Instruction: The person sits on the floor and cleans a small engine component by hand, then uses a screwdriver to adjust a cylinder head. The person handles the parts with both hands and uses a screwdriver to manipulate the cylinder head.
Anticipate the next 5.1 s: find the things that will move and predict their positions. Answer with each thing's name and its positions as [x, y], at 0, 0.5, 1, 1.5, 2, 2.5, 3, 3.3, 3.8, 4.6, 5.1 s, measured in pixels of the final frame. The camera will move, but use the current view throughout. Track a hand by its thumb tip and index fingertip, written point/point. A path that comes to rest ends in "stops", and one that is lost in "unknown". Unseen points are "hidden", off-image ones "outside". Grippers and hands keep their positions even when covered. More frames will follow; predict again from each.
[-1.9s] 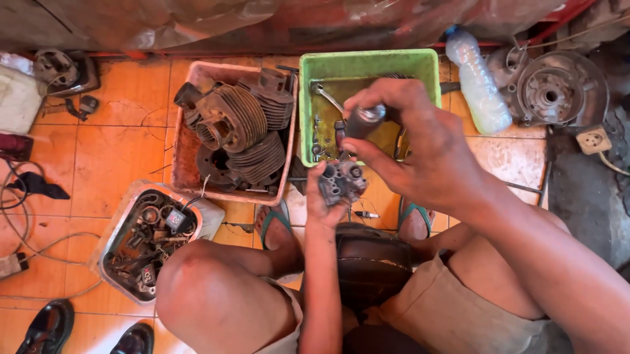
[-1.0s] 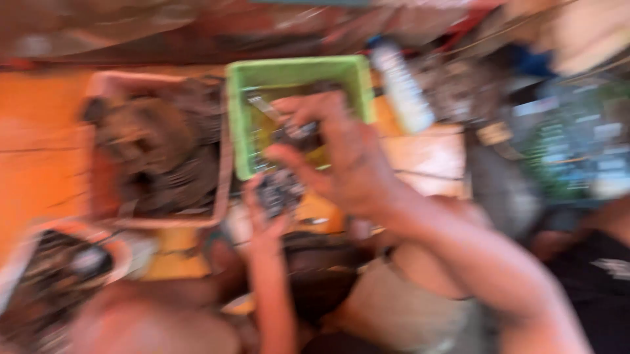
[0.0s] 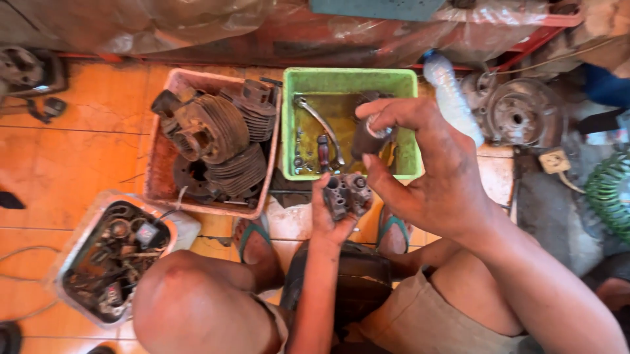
small gray metal engine component: [348, 195] [346, 192] [345, 188] [347, 191] [342, 189] [345, 189] [346, 194] [346, 191] [344, 195] [342, 193] [334, 193]
long black-handled screwdriver: [370, 140] [369, 139] [378, 126] [385, 145] [389, 142] [383, 157] [397, 141] [401, 131] [397, 142] [374, 136] [374, 130]
left hand: [324, 175]/[350, 174] [323, 173]/[346, 170] [323, 168]/[351, 166] [324, 171]/[351, 168] [320, 170]/[349, 167] [323, 171]/[351, 167] [325, 176]/[340, 173] [327, 175]/[340, 175] [324, 176]/[338, 174] stops
right hand: [368, 159]/[377, 118] [375, 152]/[383, 111] [364, 141]/[380, 102] [366, 151]/[389, 100] [387, 139]/[399, 113] [376, 161]/[383, 126] [382, 135]/[415, 94] [414, 132]/[419, 100] [403, 127]/[414, 84] [371, 145]/[389, 100] [358, 135]/[391, 97]

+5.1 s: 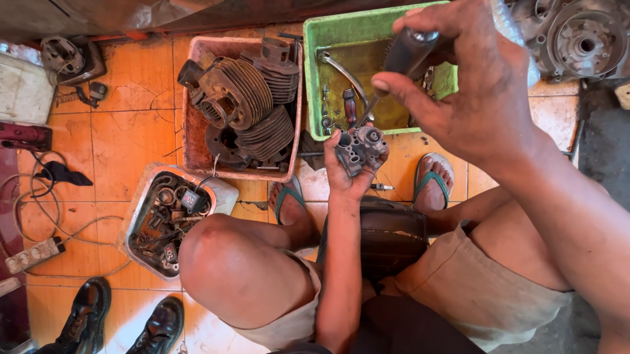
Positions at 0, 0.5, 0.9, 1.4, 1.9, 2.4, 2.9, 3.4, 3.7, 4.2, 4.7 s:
small gray metal engine component: [360, 149] [313, 108] [260, 28] [271, 80] [290, 105] [291, 110] [291, 111] [288, 111] [295, 110] [316, 111] [307, 115]
long black-handled screwdriver: [397, 65] outside outside [421, 61] [443, 66] [421, 77] [417, 90] [410, 94] [437, 65] [385, 97] [358, 99]
left hand: [336, 132]/[361, 124] [301, 87]/[300, 94] outside [287, 69]/[274, 59] [309, 95]/[292, 86] [309, 103]/[291, 95] [311, 104]/[291, 97] [307, 103]/[289, 96] [315, 102]/[297, 92] [321, 85]/[321, 94] [287, 78]/[308, 96]
right hand: [378, 75]/[414, 19] outside outside [498, 58]/[495, 31] [515, 50]/[534, 14] [503, 41]/[488, 32] [490, 45]/[470, 52] [475, 53]/[462, 72] [522, 25]/[502, 43] [350, 91]/[357, 85] [327, 99]/[328, 93]

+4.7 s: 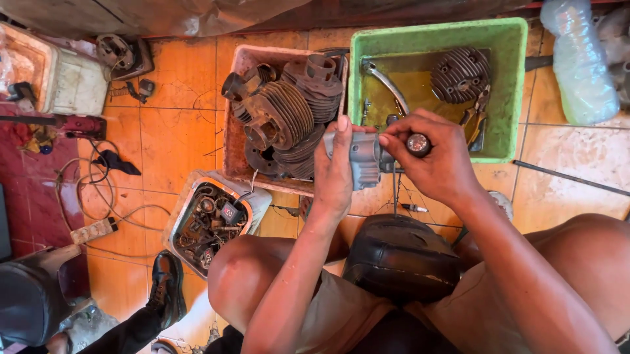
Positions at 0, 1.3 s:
long black-handled screwdriver: [417, 146] [444, 135]
left hand: [342, 120]/[362, 133] [328, 123]/[356, 138]
right hand: [383, 140]/[385, 134] [401, 134]/[403, 122]

